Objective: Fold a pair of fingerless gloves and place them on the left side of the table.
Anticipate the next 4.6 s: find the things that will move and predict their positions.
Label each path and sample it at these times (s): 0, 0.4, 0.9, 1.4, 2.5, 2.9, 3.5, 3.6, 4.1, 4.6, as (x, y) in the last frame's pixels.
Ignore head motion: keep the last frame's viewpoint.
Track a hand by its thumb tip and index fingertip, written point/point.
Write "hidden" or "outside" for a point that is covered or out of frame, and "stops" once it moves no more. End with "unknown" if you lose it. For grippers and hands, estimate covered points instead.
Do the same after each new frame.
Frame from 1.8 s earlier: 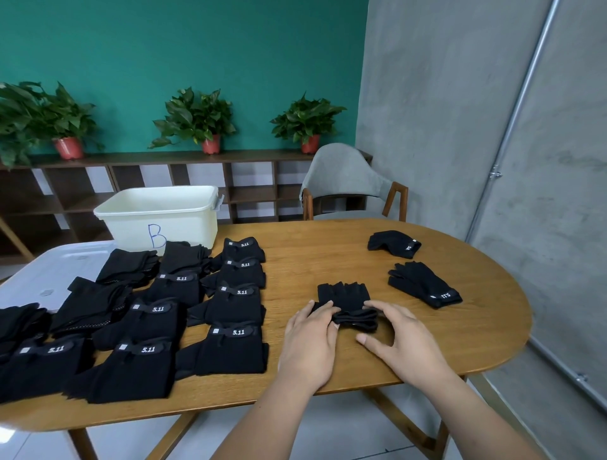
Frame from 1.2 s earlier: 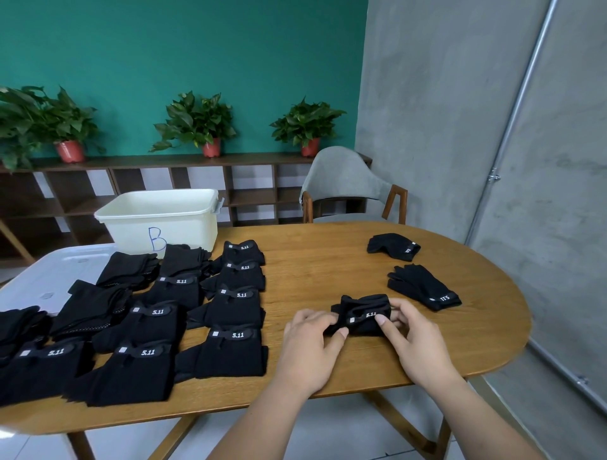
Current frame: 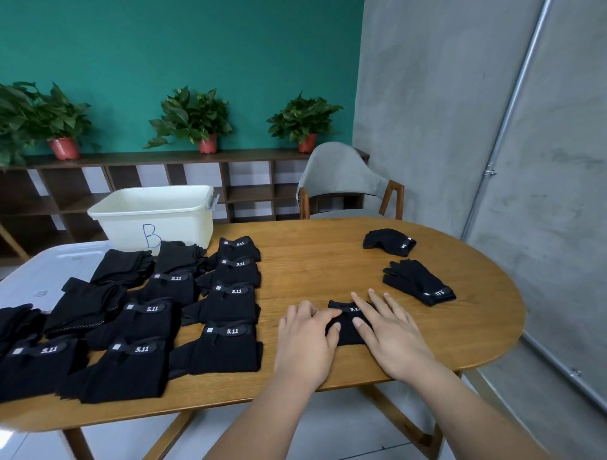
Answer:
pair of black fingerless gloves: (347, 322) (356, 321) (326, 309) (301, 273) (289, 249) stops
black fingerless glove: (418, 282) (418, 282) (418, 282) (418, 282) (418, 282) (418, 282) (418, 282) (420, 278) (393, 279) (360, 283)
left hand: (338, 319)/(339, 304) (381, 329)/(370, 293) (365, 333)/(346, 296) (332, 287)/(317, 263) (313, 263)/(295, 243) (325, 268)/(313, 240) (358, 301)/(346, 280) (359, 301)/(348, 281) (357, 298)/(346, 273) (355, 293)/(344, 262)
right hand: (357, 316)/(355, 289) (404, 295)/(393, 282) (387, 303)/(380, 292) (353, 290)/(352, 278) (351, 286)/(350, 272) (354, 287)/(356, 269) (386, 290)/(393, 273) (391, 288)/(398, 278) (391, 299)/(385, 276) (378, 288)/(390, 261)

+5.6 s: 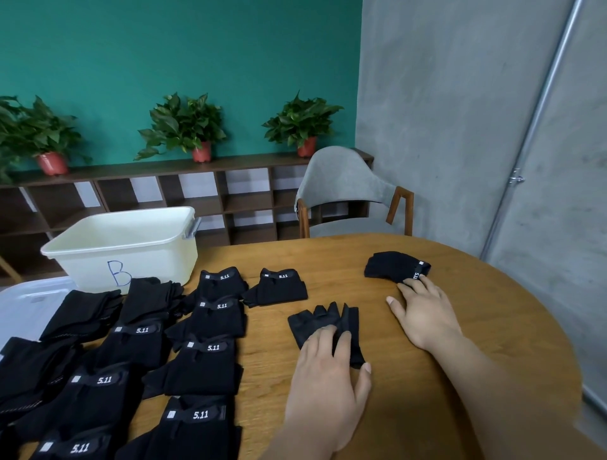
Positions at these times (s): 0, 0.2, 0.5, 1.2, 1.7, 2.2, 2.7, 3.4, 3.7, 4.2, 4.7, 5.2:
black fingerless glove: (327, 334) (325, 336) (317, 342) (313, 346) (315, 344) (314, 354) (311, 363) (310, 365) (316, 367) (353, 378) (371, 372) (414, 295)
black fingerless glove: (396, 267) (391, 281) (375, 306) (388, 331) (392, 341) (400, 352) (402, 360) (393, 371) (398, 374) stops
left hand: (366, 359)/(348, 325) (367, 360)/(349, 329) (360, 361)/(342, 340) (355, 357)/(333, 321) (358, 359)/(346, 324) (360, 376)/(348, 337) (359, 389)/(342, 344) (344, 390)/(333, 356) (334, 394)/(330, 375) (346, 399)/(338, 356) (358, 386)/(329, 338) (373, 413)/(370, 362)
right hand: (392, 294)/(400, 284) (395, 306)/(394, 302) (386, 321)/(381, 315) (379, 348)/(377, 318) (383, 344)/(381, 316) (364, 368)/(364, 333) (363, 375)/(364, 337) (365, 389)/(364, 377) (351, 406)/(356, 397) (377, 385)/(371, 382) (389, 380)/(388, 345) (418, 316)/(413, 279)

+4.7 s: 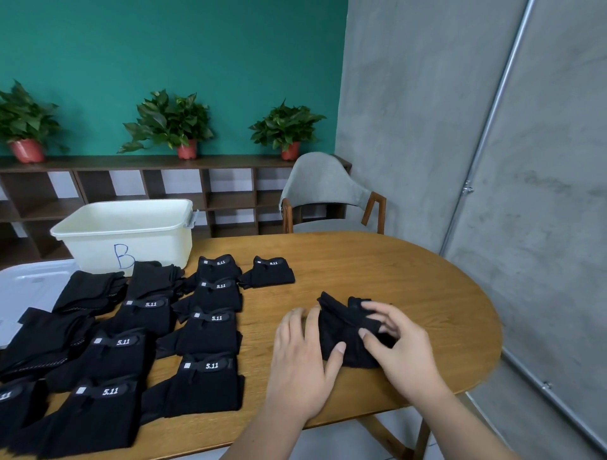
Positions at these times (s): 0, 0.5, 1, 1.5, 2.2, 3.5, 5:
black fingerless glove: (349, 330) (383, 271) (371, 313) (365, 321) (361, 321) (343, 345) (336, 325)
black fingerless glove: (372, 318) (372, 318) (366, 336) (361, 330) (356, 327) (341, 349) (336, 328)
left hand: (339, 339)/(317, 306) (350, 359)/(348, 324) (352, 369)/(355, 339) (352, 369)/(354, 339) (353, 369)/(355, 340) (309, 333)/(309, 325) (334, 347)/(335, 321)
right hand: (363, 334)/(363, 306) (386, 285)/(383, 258) (394, 307)/(386, 293) (372, 341)/(362, 326) (363, 317)/(367, 328) (325, 342)/(326, 316) (345, 346)/(342, 321)

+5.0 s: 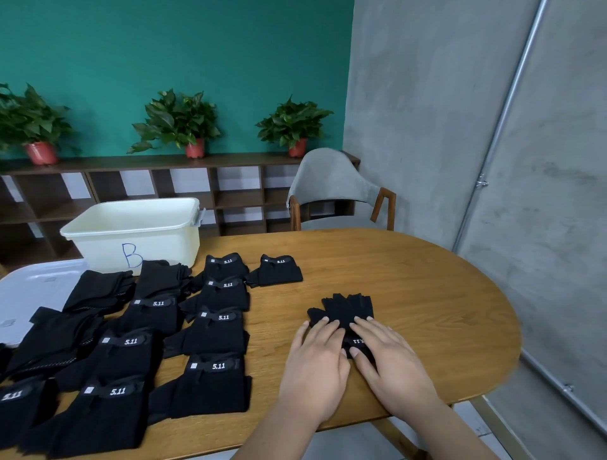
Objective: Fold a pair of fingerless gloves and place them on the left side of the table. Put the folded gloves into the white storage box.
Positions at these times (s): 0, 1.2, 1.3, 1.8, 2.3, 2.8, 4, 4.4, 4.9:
black fingerless glove: (345, 324) (349, 331) (347, 336) (346, 344) (342, 347) (337, 342) (286, 299) stops
black fingerless glove: (345, 328) (349, 335) (347, 340) (345, 348) (342, 350) (337, 345) (287, 301) stops
left hand: (343, 347)/(344, 321) (333, 330)/(331, 320) (333, 330)/(328, 321) (331, 332)/(323, 318) (331, 333)/(332, 328) (380, 368)/(359, 325) (286, 303)/(277, 264) (195, 291)/(183, 252) (91, 253)/(70, 227)
right hand: (354, 346)/(351, 320) (370, 340)/(367, 331) (369, 342)/(367, 335) (361, 347)/(366, 313) (356, 339)/(352, 308) (390, 323)/(382, 304) (345, 336)/(350, 312) (256, 291)/(268, 265) (171, 233)/(188, 211)

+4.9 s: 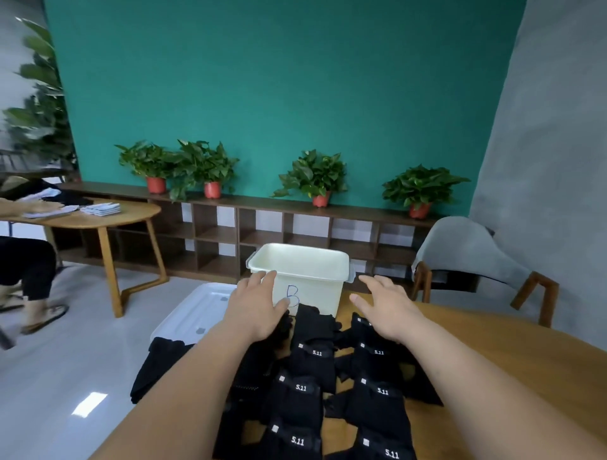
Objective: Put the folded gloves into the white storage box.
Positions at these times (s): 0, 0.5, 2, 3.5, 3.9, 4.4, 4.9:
white storage box marked B: (299, 276) (298, 275) (444, 321) (522, 450) stops
folded black glove bundle: (159, 366) (159, 366) (159, 366) (159, 366) (159, 366) (184, 357) (183, 364)
left hand: (287, 295)/(272, 267) (265, 261)/(253, 248) (413, 311)/(367, 283) (437, 438)/(391, 375) (299, 396)/(277, 356) (186, 380)/(175, 354) (165, 363)/(163, 344)
right hand: (353, 292)/(362, 272) (332, 266)/(337, 260) (555, 335)/(563, 297) (490, 431)/(499, 378) (311, 405)/(323, 351) (220, 416)/(234, 368) (216, 418)/(228, 375)

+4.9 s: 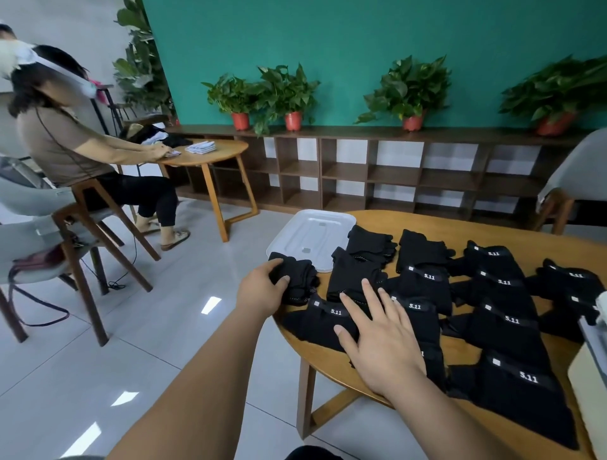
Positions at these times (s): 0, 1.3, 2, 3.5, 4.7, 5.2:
folded black glove bundle: (293, 278) (418, 232) outside outside stops
folded black glove bundle: (355, 274) (355, 274) (355, 274) (355, 274) (357, 277) (373, 246)
left hand: (285, 274)/(280, 258) (409, 240)/(401, 203) outside outside (353, 282)/(331, 266) (366, 251)/(349, 226)
right hand: (341, 321)/(345, 288) (420, 223)/(416, 216) outside outside (539, 296)/(529, 289) (540, 295)/(531, 283)

